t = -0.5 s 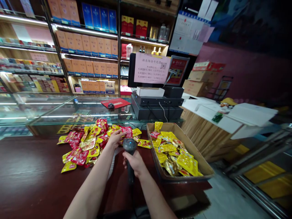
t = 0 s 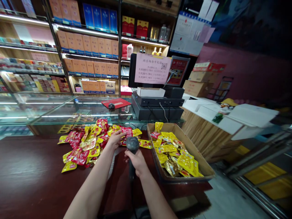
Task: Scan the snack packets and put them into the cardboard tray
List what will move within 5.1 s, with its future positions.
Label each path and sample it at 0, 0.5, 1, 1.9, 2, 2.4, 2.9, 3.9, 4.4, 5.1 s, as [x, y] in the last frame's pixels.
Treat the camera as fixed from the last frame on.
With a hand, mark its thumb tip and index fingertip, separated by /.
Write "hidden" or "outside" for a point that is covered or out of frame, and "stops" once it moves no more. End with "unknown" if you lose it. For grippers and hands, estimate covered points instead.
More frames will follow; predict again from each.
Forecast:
black handheld barcode scanner: [132, 154] [141, 147] [168, 147] [171, 150] [165, 149] [132, 141] [122, 135] [142, 150] [142, 156] [144, 152]
red snack packet: [127, 133] [131, 138] [151, 138] [171, 152] stops
yellow snack packet: hidden hidden hidden hidden hidden [123, 134] [114, 129] [130, 141] [130, 141] [131, 146]
left hand: [127, 133]/[124, 130] [121, 128]/[127, 132] [142, 123]/[154, 129] [141, 126]/[151, 131] [135, 126]/[146, 131] [106, 124]/[118, 126] [109, 124]/[113, 126] [133, 139]/[129, 138] [133, 142]/[131, 139] [128, 138]/[130, 142]
right hand: [126, 151]/[127, 150] [137, 140]/[137, 139] [164, 139]/[164, 138] [167, 142]/[167, 139] [161, 141]/[161, 138] [128, 136]/[128, 134] [118, 130]/[119, 131] [135, 146]/[135, 143] [135, 151]/[136, 155] [139, 147]/[139, 145]

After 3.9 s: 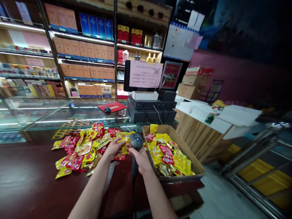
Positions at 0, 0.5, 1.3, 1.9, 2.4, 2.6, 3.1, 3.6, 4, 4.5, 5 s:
black handheld barcode scanner: [136, 151] [135, 157] [138, 153] [162, 151] [193, 156] [175, 152] [135, 154] [130, 159] [131, 158] [131, 159] [126, 165]
yellow snack packet: [125, 144] [125, 143] [127, 148] [147, 141] [157, 152] stops
red snack packet: [120, 157] [120, 157] [120, 157] [120, 157] [120, 157] [120, 157] [120, 157] [116, 155] [120, 154] [117, 147] [119, 140]
left hand: [127, 142]/[124, 140] [128, 144]/[126, 141] [123, 140]/[125, 144] [136, 126]/[149, 135] [159, 125]/[168, 136] [144, 124]/[154, 134] [103, 131]/[117, 138] [112, 147]/[115, 150] [119, 161]/[120, 152] [117, 148]/[117, 148] [119, 142]/[116, 142]
right hand: [129, 148]/[129, 145] [128, 152]/[130, 156] [133, 149]/[134, 147] [158, 142]/[157, 141] [189, 148]/[188, 146] [172, 144]/[170, 143] [131, 147]/[131, 146] [126, 153]/[126, 152] [126, 153]/[127, 151] [124, 153]/[126, 154] [119, 162]/[121, 166]

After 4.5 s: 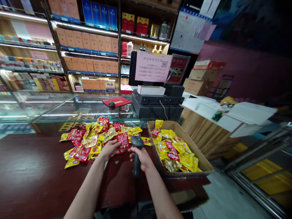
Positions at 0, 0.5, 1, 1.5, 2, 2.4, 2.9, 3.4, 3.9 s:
black handheld barcode scanner: [137, 153] [132, 159] [132, 159] [140, 150] [162, 146] [184, 145] [166, 143] [139, 140] [138, 140]
red snack packet: [123, 142] [125, 135] [125, 135] [128, 139] [148, 135] [167, 141] [161, 136] stops
left hand: [123, 143]/[123, 142] [125, 136]/[122, 137] [125, 136]/[122, 136] [119, 130]/[125, 138] [131, 120]/[147, 130] [153, 116]/[163, 127] [136, 117]/[147, 126] [112, 121]/[123, 127] [127, 134]/[127, 133]
right hand: [131, 148]/[132, 148] [125, 156]/[127, 160] [126, 157]/[127, 159] [136, 146]/[136, 144] [159, 140]/[158, 138] [181, 138]/[180, 136] [163, 137]/[162, 134] [136, 135]/[136, 134] [135, 135]/[135, 134]

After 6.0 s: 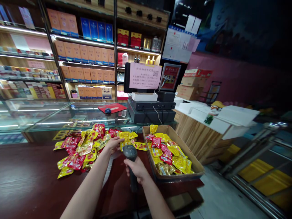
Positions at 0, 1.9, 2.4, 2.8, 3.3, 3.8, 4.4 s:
black handheld barcode scanner: [131, 163] hidden [142, 144] [133, 151] [134, 155] [135, 158] [129, 168]
yellow snack packet: hidden hidden [127, 146] [127, 146] [126, 151] [125, 151] [124, 141]

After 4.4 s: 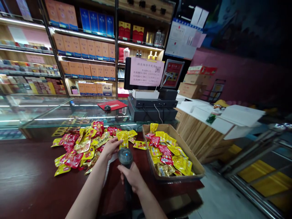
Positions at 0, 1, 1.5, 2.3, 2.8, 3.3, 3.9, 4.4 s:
black handheld barcode scanner: [126, 168] [134, 152] [153, 151] [165, 154] [135, 142] [134, 139] [132, 160] [126, 167]
yellow snack packet: [123, 139] [122, 143] [139, 143] [152, 150] [160, 155] stops
yellow snack packet: [131, 133] [131, 133] [131, 133] [131, 133] [131, 133] [129, 133] [127, 143] [126, 138]
left hand: [124, 141]/[123, 140] [111, 134]/[121, 142] [126, 130]/[141, 140] [138, 129]/[146, 135] [117, 123]/[123, 128] [129, 128]/[129, 132] [125, 146]/[125, 143] [124, 140]/[123, 141]
right hand: [118, 166]/[122, 170] [130, 144]/[130, 144] [149, 144]/[148, 142] [162, 145]/[161, 144] [132, 135]/[133, 135] [132, 133]/[132, 133] [127, 154]/[128, 153] [118, 163]/[120, 166]

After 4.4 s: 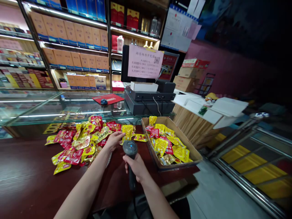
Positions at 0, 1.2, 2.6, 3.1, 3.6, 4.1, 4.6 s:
black handheld barcode scanner: [131, 160] [156, 147] hidden [132, 144] [132, 147] [135, 152] [135, 163]
yellow snack packet: [127, 132] [138, 141] hidden hidden hidden hidden hidden
pale gold snack packet: hidden hidden [125, 137] [125, 137] [123, 142] [120, 142] [124, 139]
left hand: [127, 134]/[124, 135] [132, 128]/[140, 135] [117, 119]/[122, 127] [121, 125]/[124, 131] unknown
right hand: [123, 157]/[125, 159] [151, 138]/[149, 137] unknown

